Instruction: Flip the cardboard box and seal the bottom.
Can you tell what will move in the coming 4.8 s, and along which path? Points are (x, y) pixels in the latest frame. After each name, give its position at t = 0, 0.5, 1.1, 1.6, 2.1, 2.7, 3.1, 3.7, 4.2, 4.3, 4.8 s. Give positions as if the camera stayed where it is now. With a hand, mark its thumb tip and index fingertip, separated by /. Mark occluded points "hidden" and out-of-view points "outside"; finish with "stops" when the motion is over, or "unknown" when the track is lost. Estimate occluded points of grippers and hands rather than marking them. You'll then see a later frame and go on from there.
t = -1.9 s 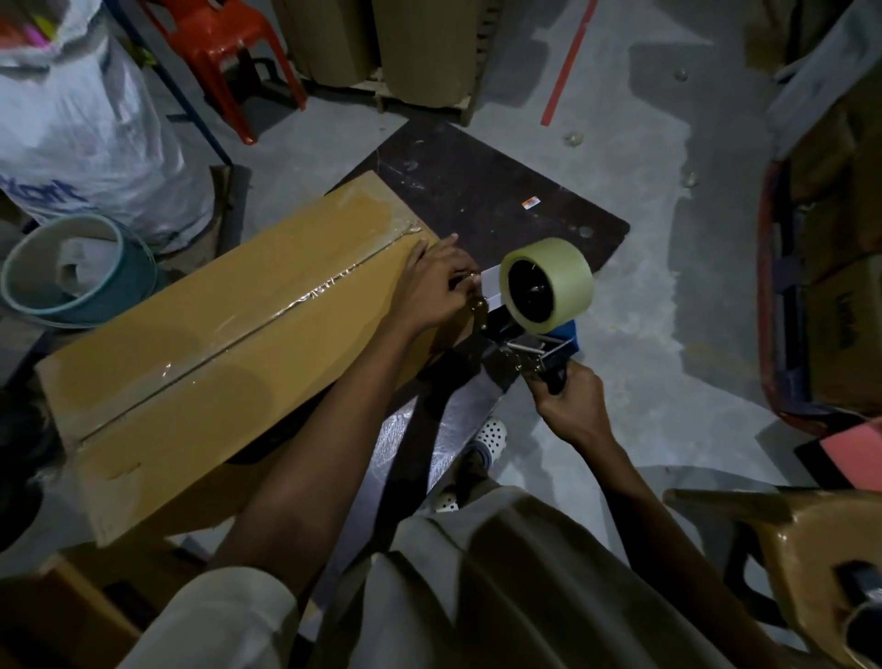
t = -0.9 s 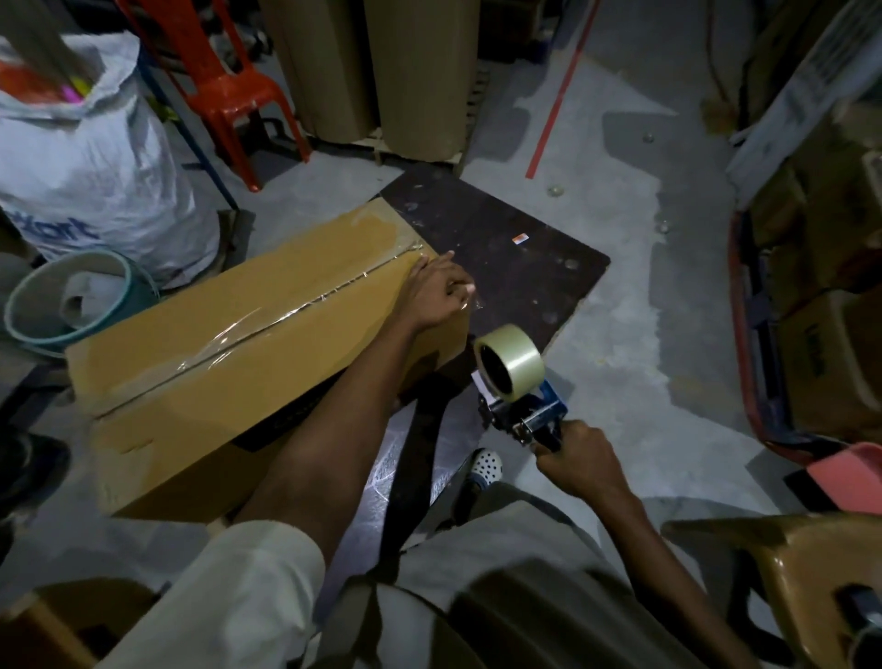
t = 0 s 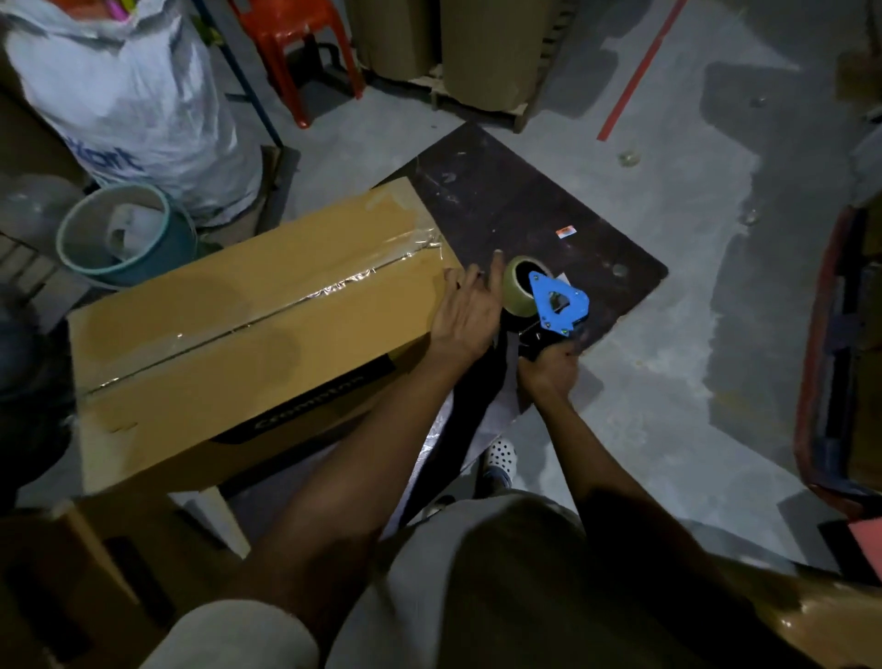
brown Crompton cardboard box: (262, 331) (262, 331) (262, 331) (262, 331) (308, 318) (363, 273) (383, 258) stops
blue tape dispenser with clear tape roll: (549, 303) (541, 286) (541, 286) (541, 286) (541, 286) (541, 286) (541, 286) (581, 257) (502, 392) (481, 449) (431, 506)
left hand: (492, 308)/(492, 249) (480, 303)/(422, 262) (471, 288)/(415, 257) (461, 286)/(440, 261) (163, 429)/(117, 432) (306, 384)/(259, 395) (438, 343)/(441, 336) (474, 382)/(477, 379) (406, 395)/(472, 397) (370, 426)/(436, 414) (326, 528)/(398, 530)
right hand: (522, 358)/(566, 353) (431, 261)/(443, 231) (395, 187)/(400, 178) (471, 289)/(484, 264) (256, 403)/(236, 373) (408, 343)/(375, 318) (492, 314)/(502, 318) (523, 269)/(521, 274) (518, 458)/(492, 460) (511, 530)/(478, 522) (448, 589)/(459, 575)

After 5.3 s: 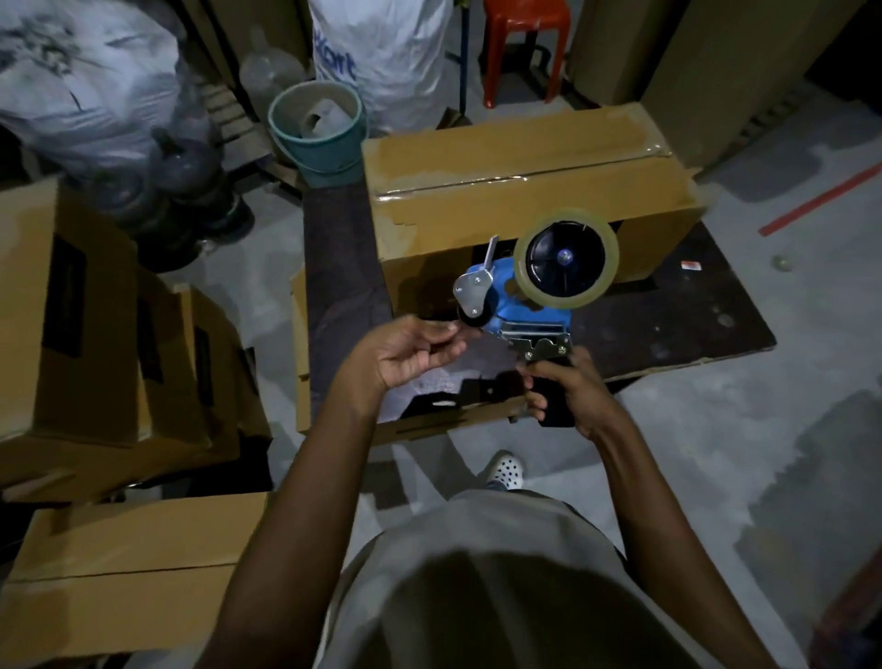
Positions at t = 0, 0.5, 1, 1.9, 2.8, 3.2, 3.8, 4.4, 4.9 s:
blue tape dispenser with clear tape roll: (537, 297) (505, 220) (442, 223) (382, 214) (399, 225) (397, 215) (425, 309) (434, 317) (501, 337)
left hand: (452, 340)/(468, 334) (417, 233)/(426, 230) (360, 136)/(352, 106) (361, 144)/(354, 113) (372, 131)/(388, 147) (381, 142)/(386, 149) (378, 128)/(377, 145) (392, 181)/(403, 184) (397, 231)/(400, 218)
right hand: (521, 369)/(522, 376) (512, 290)/(524, 299) (459, 288)/(475, 288) (373, 260)/(382, 268) (364, 258)/(376, 285) (381, 264)/(390, 278) (404, 363)/(401, 364) (403, 367)/(403, 376) (445, 365)/(465, 372)

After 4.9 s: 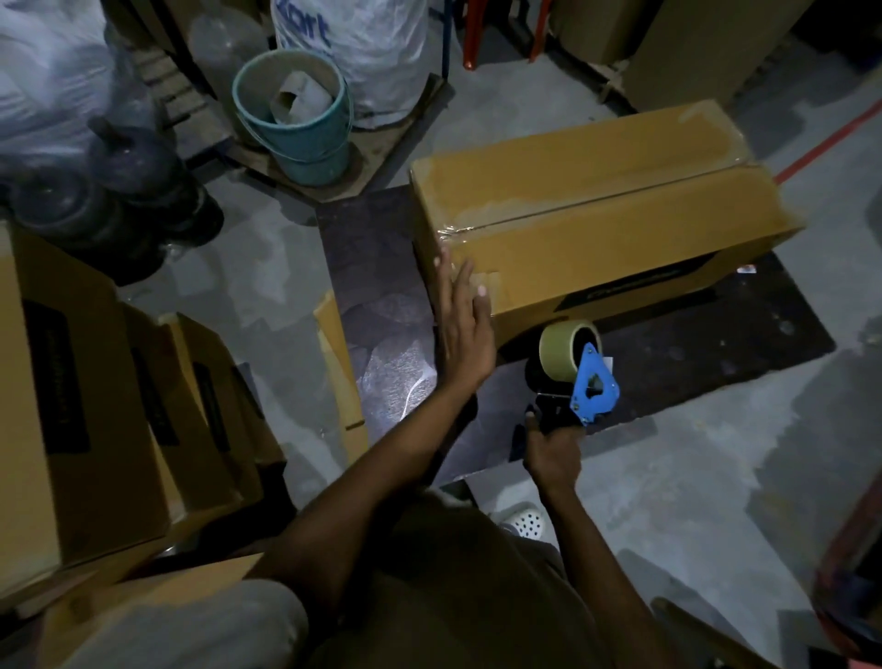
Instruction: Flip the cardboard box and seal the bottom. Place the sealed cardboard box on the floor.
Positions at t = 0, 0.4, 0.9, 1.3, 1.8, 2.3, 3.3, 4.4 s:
brown Crompton cardboard box: (599, 218) (599, 218) (599, 218) (598, 222) (582, 227) (577, 231) (443, 193) (825, 147)
blue tape dispenser with clear tape roll: (579, 378) (561, 383) stops
left hand: (483, 285)/(478, 263) (466, 289)/(453, 257) (436, 169)/(426, 151) (427, 151)/(423, 168) (404, 182)/(419, 200) (420, 183)/(397, 177) (396, 285)/(365, 271) outside/(845, 126)
right hand: (530, 420)/(546, 421) (514, 410)/(537, 403) (444, 274)/(451, 257) (429, 244)/(449, 232) (439, 322)/(438, 268) (465, 304)/(520, 319) (512, 266)/(549, 263) outside

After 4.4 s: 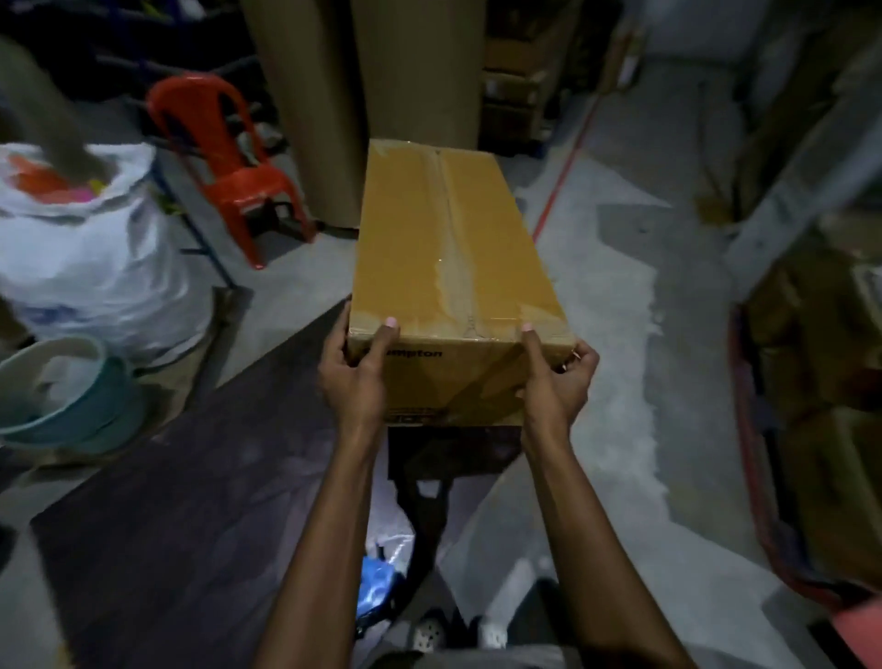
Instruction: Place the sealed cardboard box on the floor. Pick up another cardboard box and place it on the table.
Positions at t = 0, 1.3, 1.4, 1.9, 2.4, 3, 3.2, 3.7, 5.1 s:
brown Crompton cardboard box: (452, 269) (655, 399) (643, 411) (650, 451) stops
left hand: (392, 323)/(357, 304) (664, 406)/(655, 392) (650, 425)/(635, 410) (670, 447)/(654, 433) (597, 449)/(578, 431) outside outside outside unknown
right hand: (530, 324)/(565, 338) (725, 432)/(751, 438) (719, 452)/(737, 461) (700, 457)/(700, 452) (605, 435)/(596, 421) outside outside outside outside

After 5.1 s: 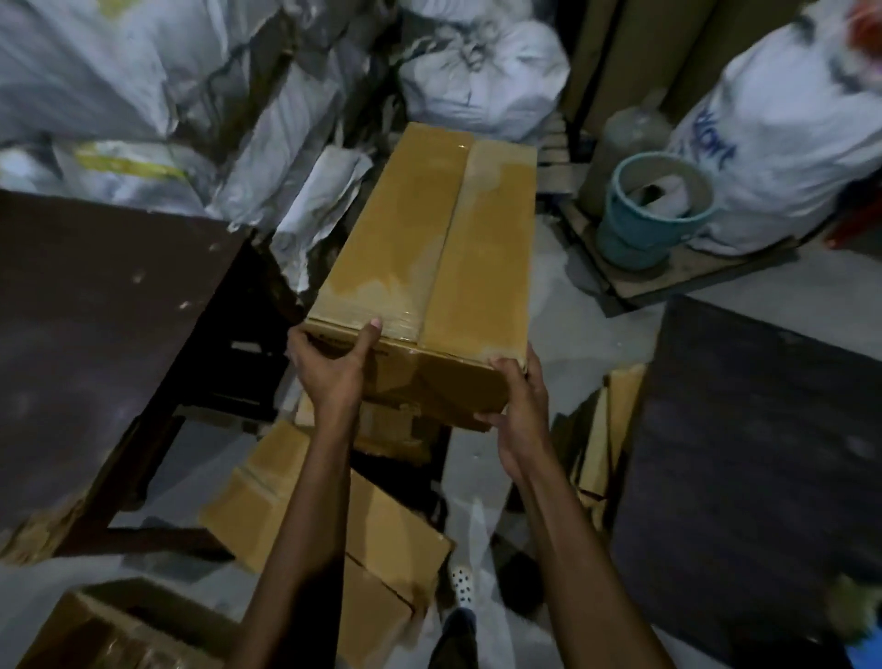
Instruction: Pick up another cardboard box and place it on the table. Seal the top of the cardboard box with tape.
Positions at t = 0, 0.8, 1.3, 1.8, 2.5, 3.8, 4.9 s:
blue tape dispenser with clear tape roll: (857, 628) (857, 628) (857, 628) outside outside outside outside
brown Crompton cardboard box: (434, 262) (864, 398) (849, 408) stops
left hand: (377, 316)/(313, 315) (873, 540)/(762, 487) outside/(763, 614) outside outside outside outside
right hand: (491, 352)/(518, 337) outside outside outside outside outside outside

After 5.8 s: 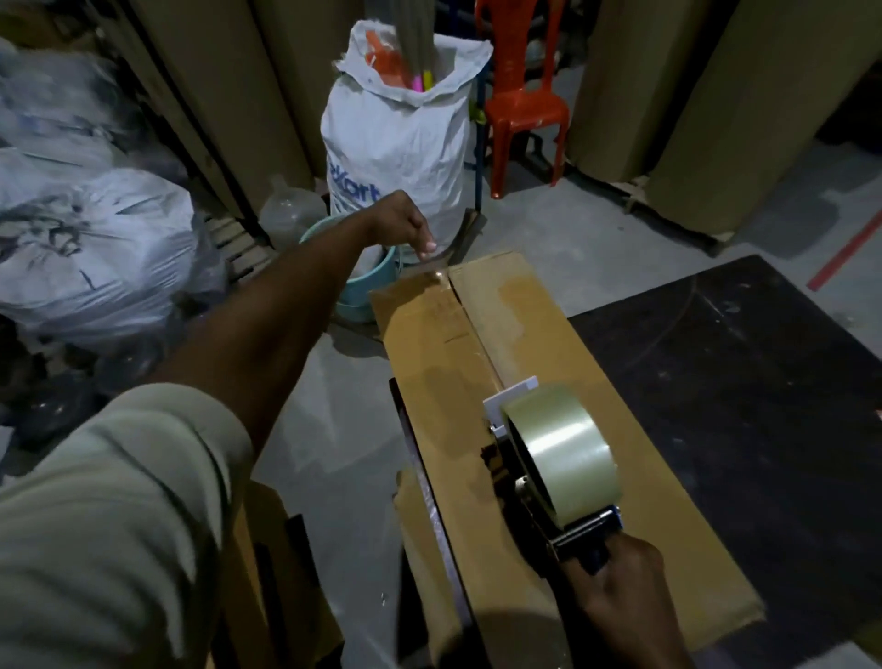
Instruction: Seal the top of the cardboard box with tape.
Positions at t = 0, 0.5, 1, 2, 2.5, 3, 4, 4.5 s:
blue tape dispenser with clear tape roll: (554, 476) (534, 410) (536, 411) (532, 403) (532, 399) (529, 397) (533, 392) (531, 390)
left hand: (426, 256)/(427, 248) (439, 257)/(436, 252) (433, 244)/(429, 252) (434, 260)/(423, 288) (474, 339)/(485, 307) (463, 348)/(471, 318) (449, 285)/(445, 264) (481, 380)/(486, 370)
right hand: (549, 554)/(578, 581) (525, 477)/(549, 495) (526, 481)/(543, 499) (544, 478)/(544, 486) (541, 470)/(551, 481) (542, 469)/(559, 484) (537, 467)/(552, 478) (540, 469)/(555, 486)

